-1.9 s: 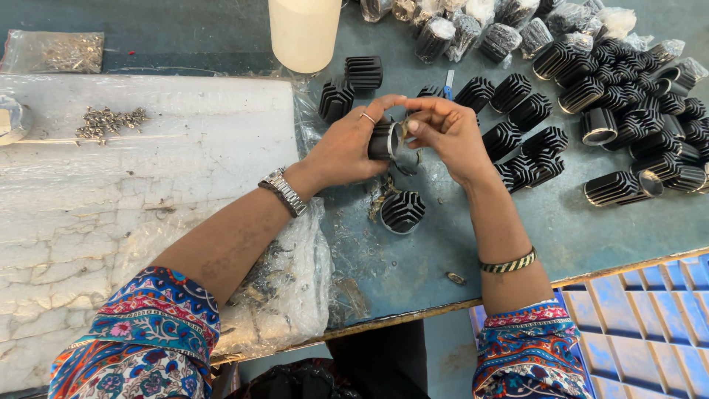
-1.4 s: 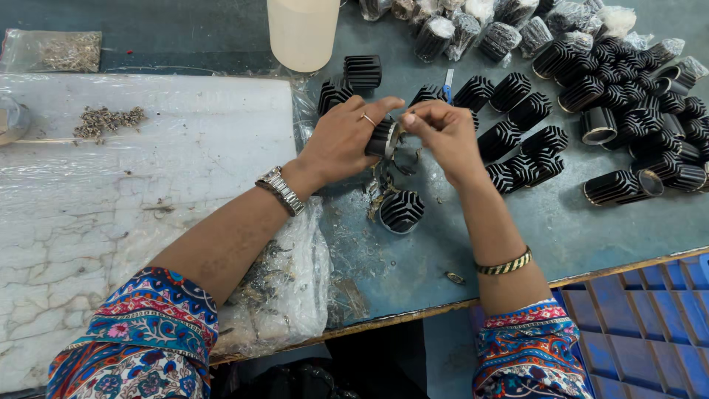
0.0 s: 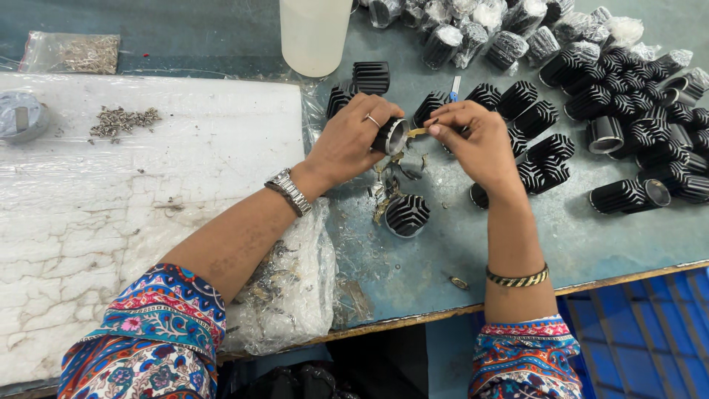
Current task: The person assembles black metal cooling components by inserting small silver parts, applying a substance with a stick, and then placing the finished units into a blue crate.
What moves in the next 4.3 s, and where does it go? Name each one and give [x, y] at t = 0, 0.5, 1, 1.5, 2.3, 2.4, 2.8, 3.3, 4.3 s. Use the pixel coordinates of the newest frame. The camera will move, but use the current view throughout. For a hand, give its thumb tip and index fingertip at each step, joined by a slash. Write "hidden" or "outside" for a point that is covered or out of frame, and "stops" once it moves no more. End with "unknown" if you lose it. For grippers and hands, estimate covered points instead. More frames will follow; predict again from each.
black finned cylindrical heat sink: [391, 135] [386, 138] [386, 142] [379, 125] [366, 99] [363, 97] [366, 99] stops
yellowish tape strip: [417, 132] [407, 124] [409, 132] [399, 139] [402, 138] [400, 143] [387, 146] [400, 141] [395, 152]
left hand: [389, 148]/[397, 114] [393, 153]/[392, 112] [390, 147]/[393, 116] [389, 133]/[381, 101] [385, 114]/[364, 75] [385, 111]/[362, 73] [388, 114]/[366, 75] stops
right hand: [437, 127]/[434, 122] [421, 132]/[413, 118] [418, 129]/[422, 125] [414, 134]/[412, 126] [408, 160]/[399, 133] [398, 162]/[408, 142] [406, 154]/[386, 141] [394, 158]/[398, 137] [404, 155]/[395, 133]

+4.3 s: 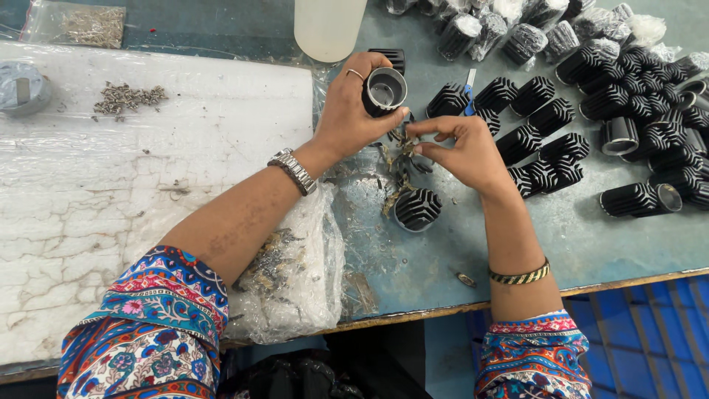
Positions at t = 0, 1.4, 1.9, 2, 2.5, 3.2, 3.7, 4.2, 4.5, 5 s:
black finned cylindrical heat sink: [383, 92] [384, 93] [422, 65] [428, 54] [420, 80] stops
yellowish tape strip: [408, 145] [408, 129] hidden hidden hidden hidden hidden hidden hidden hidden
left hand: [404, 110]/[386, 68] [405, 114]/[386, 70] [423, 88]/[416, 32] [430, 79]/[426, 37] [402, 84]/[410, 86] [406, 110]/[405, 111] [403, 141]/[404, 137] [407, 134]/[398, 134] [405, 136]/[399, 135] [399, 138]/[394, 136]
right hand: [417, 148]/[409, 125] [426, 129]/[419, 117] [495, 89]/[500, 82] [499, 84]/[495, 80] [475, 97]/[435, 89] [472, 103]/[412, 92] [471, 121]/[428, 79] [464, 118]/[427, 83] [470, 114]/[437, 74] [476, 109]/[437, 75]

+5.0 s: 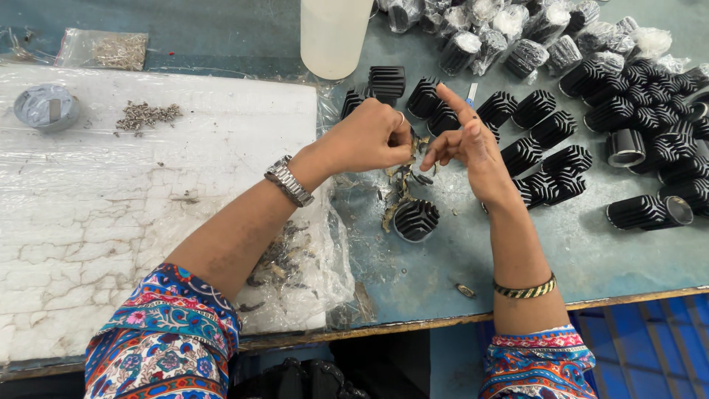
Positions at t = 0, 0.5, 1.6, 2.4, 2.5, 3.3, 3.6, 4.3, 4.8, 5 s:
small curled tape scrap: [465, 290] [465, 290] [465, 290] [465, 290] [465, 290] [465, 290] [465, 290] [465, 290] [450, 214] [442, 178]
left hand: [404, 153]/[399, 151] [416, 160]/[414, 157] [404, 147]/[382, 149] [397, 123]/[368, 128] [397, 123]/[370, 125] [407, 82]/[382, 90] [439, 121]/[401, 118] [422, 221]/[452, 201] [421, 192]/[451, 165] [412, 145]/[434, 122]
right hand: [478, 125]/[441, 91] [474, 132]/[431, 97] [449, 134]/[433, 96] [469, 117]/[415, 136] [465, 122]/[419, 142] [447, 125]/[424, 127] [501, 106]/[480, 88] [480, 302]/[514, 255] [437, 259]/[466, 207] [464, 200]/[468, 153]

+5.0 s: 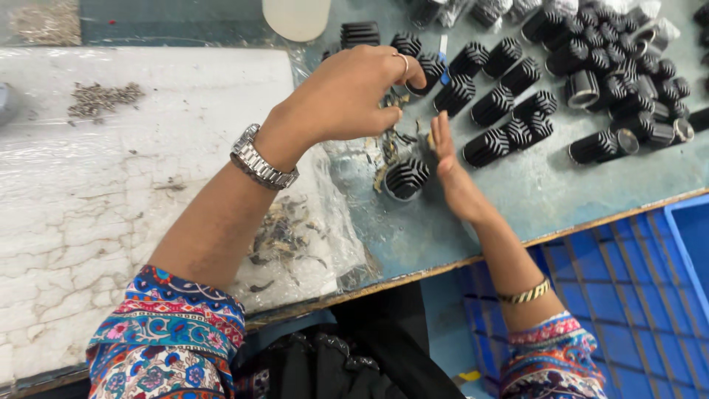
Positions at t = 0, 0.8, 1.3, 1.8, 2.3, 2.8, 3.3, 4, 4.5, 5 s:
bunch of peeled tape scraps: [393, 139] [393, 139] [380, 143] [371, 157] [361, 137] [339, 142] [376, 141] [370, 157] [367, 119] [358, 159]
left hand: [392, 109]/[414, 82] [374, 70]/[384, 42] [374, 74]/[383, 47] [373, 73]/[382, 43] [368, 73]/[378, 39] [373, 69]/[379, 38] [370, 76]/[378, 45] stops
right hand: [446, 163]/[445, 114] [430, 141]/[420, 120] [376, 124]/[371, 128] [360, 142]/[359, 146] [353, 116]/[351, 103] [326, 168]/[310, 132] [359, 162]/[346, 131] [362, 166]/[348, 154] [365, 124]/[352, 107] [352, 166]/[342, 154]

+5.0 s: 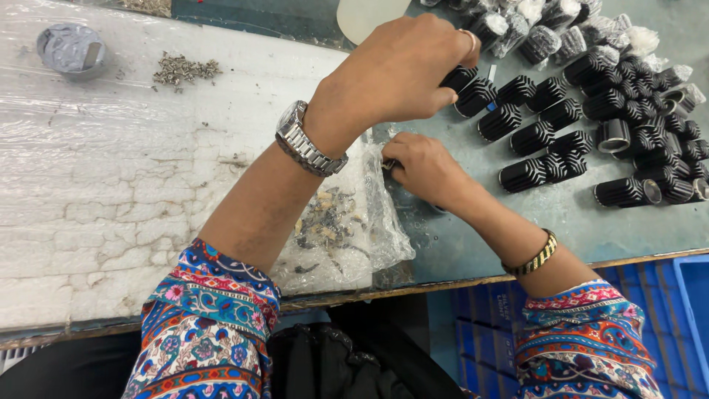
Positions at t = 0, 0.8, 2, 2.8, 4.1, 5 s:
clear plastic bag with scraps: [346, 219] [346, 219] [358, 266] [396, 287] [514, 334] [488, 314]
bunch of peeled tape scraps: [391, 165] [469, 200] [478, 260] [543, 235] [550, 313] [528, 294]
left hand: [446, 92]/[462, 61] [448, 54]/[451, 35] [389, 190]/[405, 176] [412, 241]/[460, 242] [519, 318]/[528, 294] [466, 296]/[486, 273]
right hand: [395, 171]/[389, 159] [460, 212]/[467, 192] [473, 270]/[479, 249] [549, 240]/[561, 230] [535, 311]/[543, 300] [524, 294]/[527, 283]

